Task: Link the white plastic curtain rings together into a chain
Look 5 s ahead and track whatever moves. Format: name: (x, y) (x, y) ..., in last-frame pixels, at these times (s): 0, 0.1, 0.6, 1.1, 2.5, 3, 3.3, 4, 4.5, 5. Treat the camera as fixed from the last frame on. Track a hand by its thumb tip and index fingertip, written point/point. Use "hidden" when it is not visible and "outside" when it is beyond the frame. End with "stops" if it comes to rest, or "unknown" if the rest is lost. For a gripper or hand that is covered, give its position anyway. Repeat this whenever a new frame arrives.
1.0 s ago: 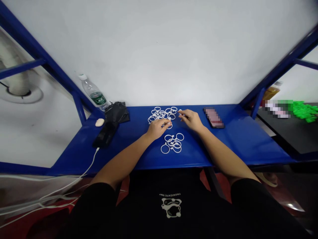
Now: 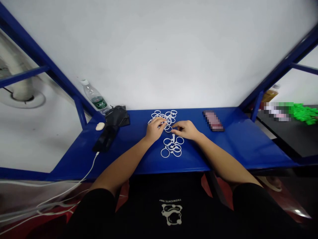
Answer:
white plastic curtain ring: hidden hidden hidden (171, 121) (171, 128) (174, 131) (172, 138) (172, 138) hidden hidden
left hand: (166, 122)/(166, 121) (167, 124)/(167, 122) (170, 127)/(171, 127) (172, 131)/(172, 133) (171, 128)/(170, 127) (170, 128)/(171, 128) (166, 123)/(166, 123) (167, 132)/(168, 129) (168, 127)/(169, 124) (169, 126)/(170, 126)
right hand: (171, 131)/(172, 129) (172, 128)/(172, 126) (171, 129)/(169, 128) (174, 122)/(174, 123) (172, 128)/(168, 129) stops

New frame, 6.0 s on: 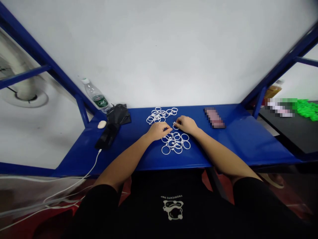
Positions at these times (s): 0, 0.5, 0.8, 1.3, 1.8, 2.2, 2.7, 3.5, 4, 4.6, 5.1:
white plastic curtain ring: (176, 125) (173, 127) (172, 131) hidden hidden hidden hidden hidden hidden hidden hidden
white plastic curtain ring: hidden (149, 120) (149, 120) (150, 119) (151, 118) (171, 119) (174, 124) hidden hidden hidden hidden
white plastic curtain ring: (175, 110) (175, 110) (175, 110) (175, 110) (175, 110) (175, 110) (175, 110) (175, 110) (176, 119) (172, 122) (170, 124)
left hand: (171, 128)/(171, 130) (171, 124)/(172, 124) (171, 125)/(171, 126) (164, 120)/(165, 120) (150, 118)/(150, 119) (168, 124)/(168, 119) (170, 127)/(170, 127) (174, 134)/(175, 133) (171, 131)/(171, 130) (169, 124)/(171, 122) (170, 124)/(171, 125)
right hand: (174, 124)/(177, 124) (172, 125)/(171, 126) (173, 127)/(171, 128) (173, 128)/(175, 131) (176, 123)/(175, 124) (170, 129)/(170, 125) (170, 130)/(174, 130) (173, 121)/(172, 113) (178, 120)/(175, 117) (174, 123)/(170, 120) (172, 125)/(170, 125)

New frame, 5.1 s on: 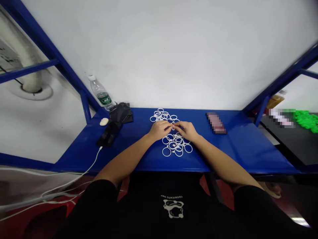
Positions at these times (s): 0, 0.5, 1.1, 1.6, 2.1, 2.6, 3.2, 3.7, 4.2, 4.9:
white plastic curtain ring: (176, 122) (176, 122) (175, 121) (176, 135) hidden hidden hidden hidden hidden hidden
white plastic curtain ring: (174, 117) (174, 117) (174, 117) (174, 117) (173, 117) (173, 125) (173, 126) (182, 133) hidden hidden
white plastic curtain ring: hidden hidden hidden hidden (153, 119) (153, 119) (153, 119) (155, 120) (157, 120) (173, 121)
left hand: (172, 126)/(173, 127) (171, 125)/(172, 127) (172, 132)/(173, 132) (171, 130)/(172, 130) (171, 131)/(172, 129) (171, 129)/(172, 127) (172, 127)/(171, 130) (166, 121)/(167, 120) (159, 121)/(159, 119) (169, 124)/(170, 124)
right hand: (174, 127)/(172, 127) (174, 126)/(174, 128) (175, 123)/(172, 121) (178, 132)/(178, 134) (176, 122)/(171, 119) (175, 126)/(171, 123) (174, 128)/(170, 127) (177, 124)/(174, 124) (173, 129)/(172, 125) (175, 123)/(175, 127)

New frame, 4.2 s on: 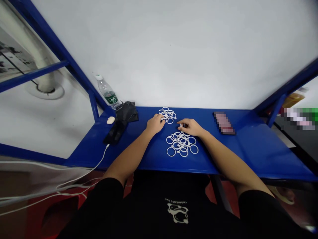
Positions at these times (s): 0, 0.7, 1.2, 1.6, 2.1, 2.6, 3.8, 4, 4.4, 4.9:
white plastic curtain ring: (161, 119) (178, 120) (178, 122) (182, 125) (180, 126) hidden hidden hidden hidden hidden
white plastic curtain ring: hidden (158, 118) (158, 118) (159, 118) (161, 117) (174, 126) (170, 130) (170, 130) hidden hidden
left hand: (163, 120)/(164, 118) (174, 123)/(174, 123) (176, 126)/(177, 127) (159, 114)/(158, 113) (159, 115)/(162, 114) (173, 125)/(177, 123) (168, 123)/(170, 121) (167, 122)/(169, 120) (176, 127)/(175, 126) (176, 128)/(178, 121)
right hand: (178, 128)/(176, 124) (180, 122)/(180, 126) (179, 122)/(181, 127) (181, 123)/(182, 126) (179, 125)/(178, 124) (176, 127)/(173, 126) (181, 123)/(180, 124) (181, 123)/(180, 123) (180, 121)/(177, 118) (179, 123)/(176, 123)

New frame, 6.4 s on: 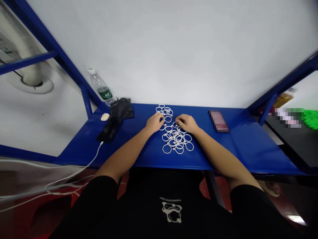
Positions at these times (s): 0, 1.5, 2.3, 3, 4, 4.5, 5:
white plastic curtain ring: hidden hidden (165, 116) (174, 118) (176, 118) (176, 118) hidden
white plastic curtain ring: hidden hidden hidden hidden hidden (164, 116) (171, 119)
left hand: (163, 120)/(164, 119) (164, 115)/(165, 114) (160, 116)/(162, 115) (169, 119)/(170, 121) (170, 121)/(172, 118) (165, 120)/(167, 120) (171, 123)/(173, 123)
right hand: (176, 120)/(175, 121) (174, 121)/(173, 120) (174, 123)/(173, 122) (173, 122)/(173, 124) (175, 120)/(175, 115) (175, 121)/(173, 118) (175, 120)/(174, 115)

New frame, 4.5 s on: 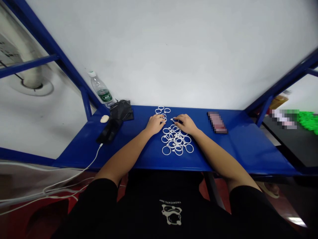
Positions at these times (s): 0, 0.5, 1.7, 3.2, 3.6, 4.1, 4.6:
white plastic curtain ring: (163, 118) (170, 121) hidden hidden hidden hidden hidden
white plastic curtain ring: (158, 111) (158, 111) (158, 111) (157, 114) (161, 117) (165, 116) (168, 119)
left hand: (164, 122)/(167, 122) (170, 124)/(172, 125) (160, 119)/(163, 117) (158, 118)/(159, 116) (159, 115)/(161, 114) (161, 114)/(164, 112) (163, 118)/(165, 117)

